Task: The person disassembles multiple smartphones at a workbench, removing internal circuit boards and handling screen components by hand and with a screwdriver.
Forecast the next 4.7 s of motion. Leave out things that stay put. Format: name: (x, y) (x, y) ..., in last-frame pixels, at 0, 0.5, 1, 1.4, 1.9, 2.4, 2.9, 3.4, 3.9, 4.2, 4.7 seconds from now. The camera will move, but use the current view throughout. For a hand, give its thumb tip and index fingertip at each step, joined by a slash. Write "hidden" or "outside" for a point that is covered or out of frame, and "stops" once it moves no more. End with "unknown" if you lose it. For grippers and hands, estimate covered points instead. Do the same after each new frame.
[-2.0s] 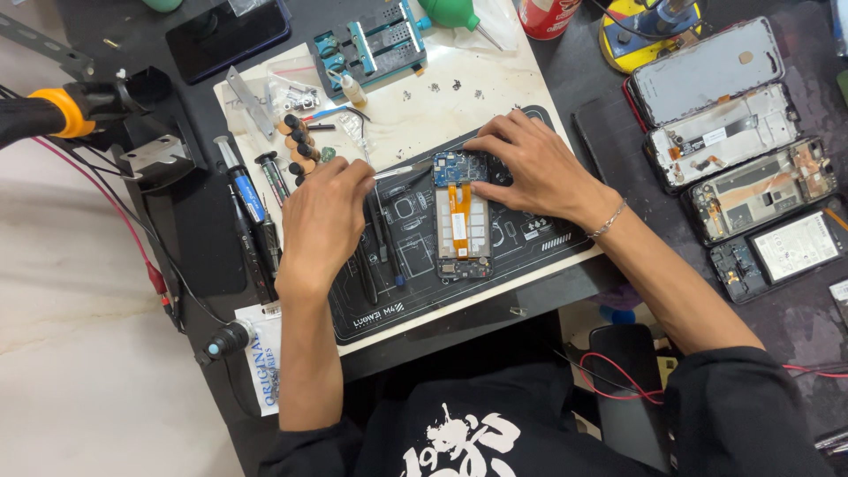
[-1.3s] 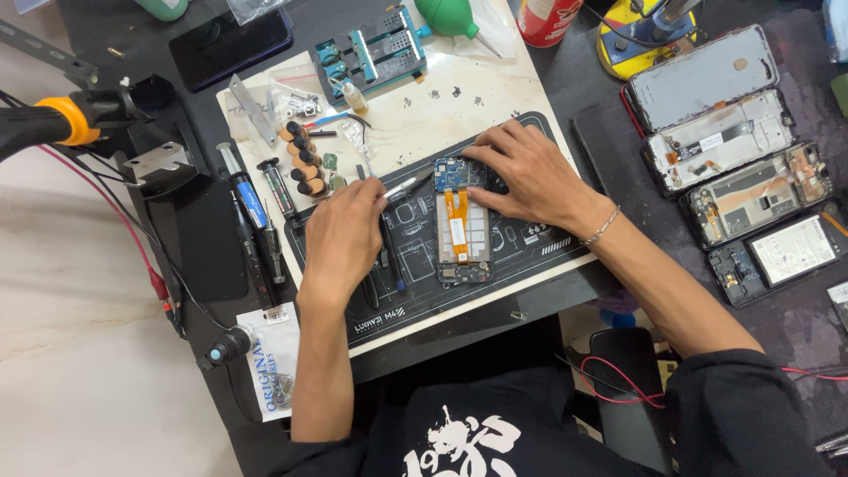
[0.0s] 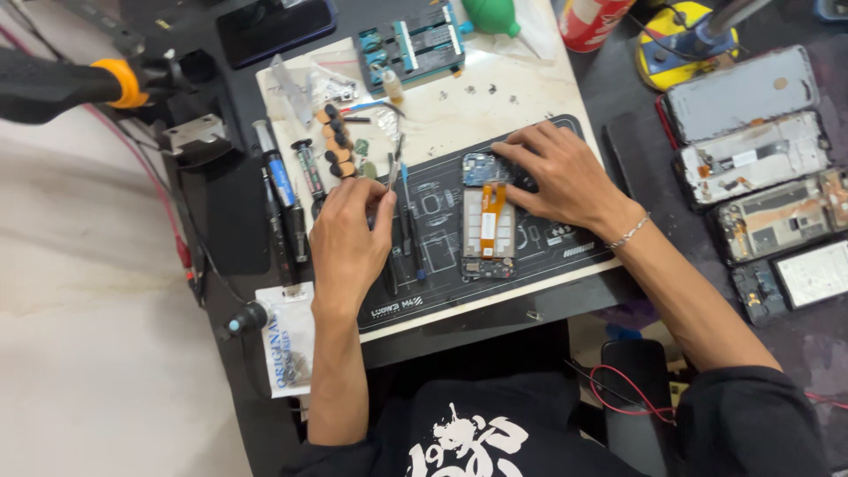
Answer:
blue circuit board: (485, 170) (485, 170) (485, 170) (484, 169) (489, 161) (493, 152) (495, 148) (506, 154) (550, 148) (623, 156) (759, 232)
silver precision knife: (391, 179) (319, 188) (324, 190) (344, 218) stops
left hand: (389, 196)/(383, 200) (328, 206)/(321, 216) (326, 206)/(318, 209) (441, 188)/(437, 167) (466, 165)/(467, 154) (468, 160)/(469, 149) (475, 166)/(477, 147) (495, 175)/(494, 127) (547, 170)/(555, 120) (627, 184)/(653, 133) (781, 257)/(837, 219)
right hand: (506, 190)/(498, 147) (502, 185)/(498, 156) (501, 189)/(500, 158) (499, 186)/(500, 152) (515, 161)/(515, 151) (520, 150)/(514, 143) (517, 171)/(519, 123) (529, 180)/(530, 131) (588, 184)/(602, 130) (661, 201)/(692, 153) (799, 287)/outside

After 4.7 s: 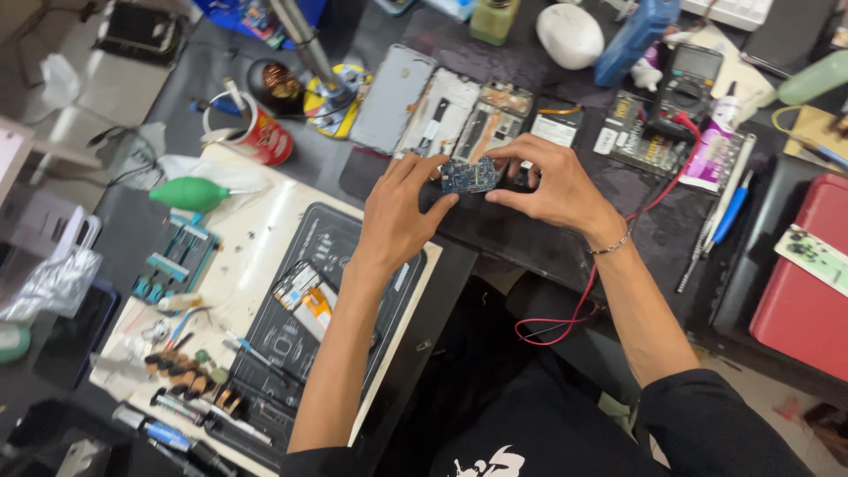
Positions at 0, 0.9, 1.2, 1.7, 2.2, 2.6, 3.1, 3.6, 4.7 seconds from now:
blue circuit board: (468, 175) (553, 154) (553, 151) (550, 150) (548, 151) (549, 141) stops
left hand: (453, 200)/(446, 158) (542, 165)/(550, 127) (545, 160)/(555, 121) (542, 157)/(553, 119) (543, 157)/(552, 116) (499, 144)/(493, 145) (335, 211)/(332, 215) (232, 327)/(235, 319) (239, 334)/(234, 327)
right hand: (491, 199)/(488, 158) (576, 179)/(588, 140) (578, 174)/(590, 135) (581, 170)/(592, 138) (581, 170)/(591, 132) (568, 150)/(575, 147) (428, 192)/(441, 184) (309, 305)/(287, 287) (299, 318)/(288, 295)

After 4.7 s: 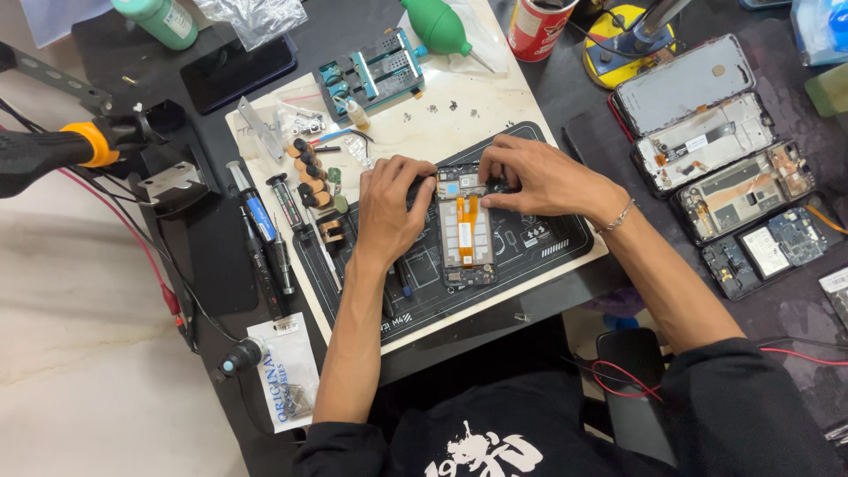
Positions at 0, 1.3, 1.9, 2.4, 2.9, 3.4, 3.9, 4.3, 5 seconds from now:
left hand: (430, 182)/(431, 173) (422, 181)/(426, 172) (422, 180)/(422, 168) (427, 183)/(423, 166) (434, 187)/(429, 161) (440, 206)/(438, 159) (440, 210)/(439, 158) (440, 200)/(434, 158) (433, 185)/(431, 157)
right hand: (486, 210)/(490, 182) (487, 183)/(498, 178) (487, 173)/(496, 173) (485, 174)/(489, 174) (487, 171)/(480, 157) (488, 169)/(479, 161) (489, 168)/(480, 160) (489, 170)/(481, 165) (490, 187)/(464, 163)

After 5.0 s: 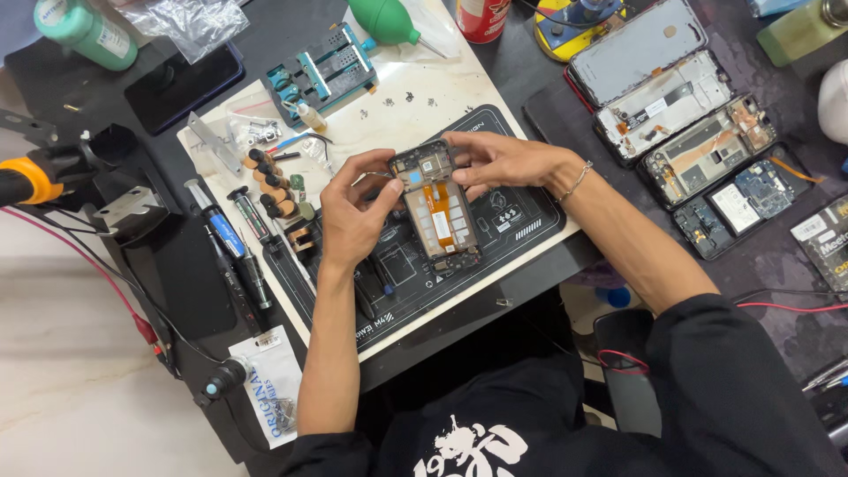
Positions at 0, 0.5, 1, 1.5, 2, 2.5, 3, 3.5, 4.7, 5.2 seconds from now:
phone frame with black screen and orange flex cable: (436, 205) (436, 201) (442, 192) (447, 173) (437, 163) (432, 163) (451, 178) (460, 193) (447, 201) (447, 201)
left hand: (398, 183)/(392, 155) (397, 181)/(384, 154) (396, 180)/(390, 150) (404, 193)/(399, 184) (438, 224)/(428, 200) (410, 205)/(409, 192) (414, 213)/(421, 201) (426, 223)/(431, 204) (415, 170)/(392, 155) (416, 168)/(386, 153)
right hand: (456, 178)/(429, 158) (460, 167)/(434, 138) (464, 162)/(420, 142) (463, 146)/(423, 141) (437, 150)/(439, 138) (452, 138)/(450, 134) (503, 158)/(437, 129) (503, 173)/(432, 141) (481, 197)/(427, 156) (481, 198)/(427, 154)

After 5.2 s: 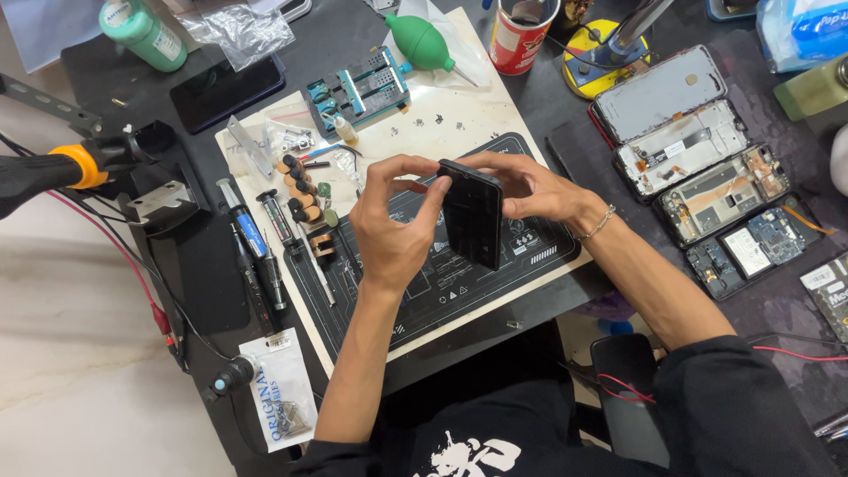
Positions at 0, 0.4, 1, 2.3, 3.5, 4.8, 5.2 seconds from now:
phone frame with black screen and orange flex cable: (472, 213) (472, 213) (472, 214) (470, 189) (448, 203) (459, 202) (467, 194)
silver precision knife: (317, 266) (317, 266) (317, 266) hidden (299, 255) (378, 173) (384, 146)
left hand: (446, 179)/(420, 162) (445, 178)/(422, 160) (447, 180)/(424, 160) (319, 200)/(318, 212) (310, 271)/(290, 256) (368, 186)/(378, 177) (389, 153)/(392, 140)
right hand: (505, 212)/(454, 168) (503, 212)/(459, 175) (507, 215)/(458, 177) (495, 176)/(467, 156) (460, 192)/(445, 169) (499, 137)/(427, 158) (510, 132)/(439, 156)

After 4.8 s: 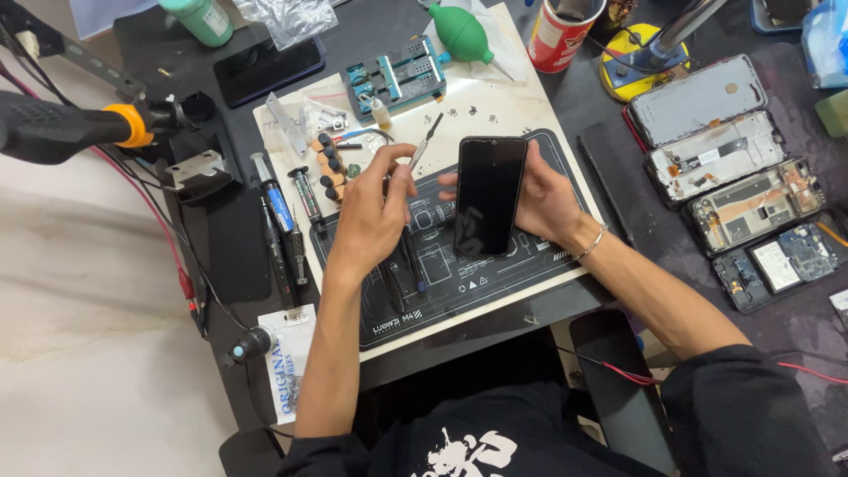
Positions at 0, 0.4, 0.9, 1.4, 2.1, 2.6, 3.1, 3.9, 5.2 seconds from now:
phone frame with black screen and orange flex cable: (489, 196) (497, 189) (502, 179) (500, 179) (501, 175) (490, 174) (498, 175) (496, 179) (519, 165)
silver precision knife: (413, 160) (425, 131) (436, 142) (441, 146) (446, 159) (457, 165) (470, 126) (463, 127) (478, 132)
left hand: (403, 172)/(413, 165) (428, 140)/(431, 129) (454, 128)/(447, 147) (459, 135)/(456, 152) (467, 129)/(466, 145) (470, 131)/(462, 139) (469, 126)/(468, 138) (466, 128)/(462, 141) (467, 144)/(473, 136)
right hand: (534, 134)/(461, 150) (546, 131)/(473, 150) (555, 121)/(476, 140) (555, 119)/(479, 135) (551, 116)/(486, 126) (541, 123)/(485, 130) (551, 125)/(483, 132) (549, 123)/(482, 136) (577, 144)/(543, 130)

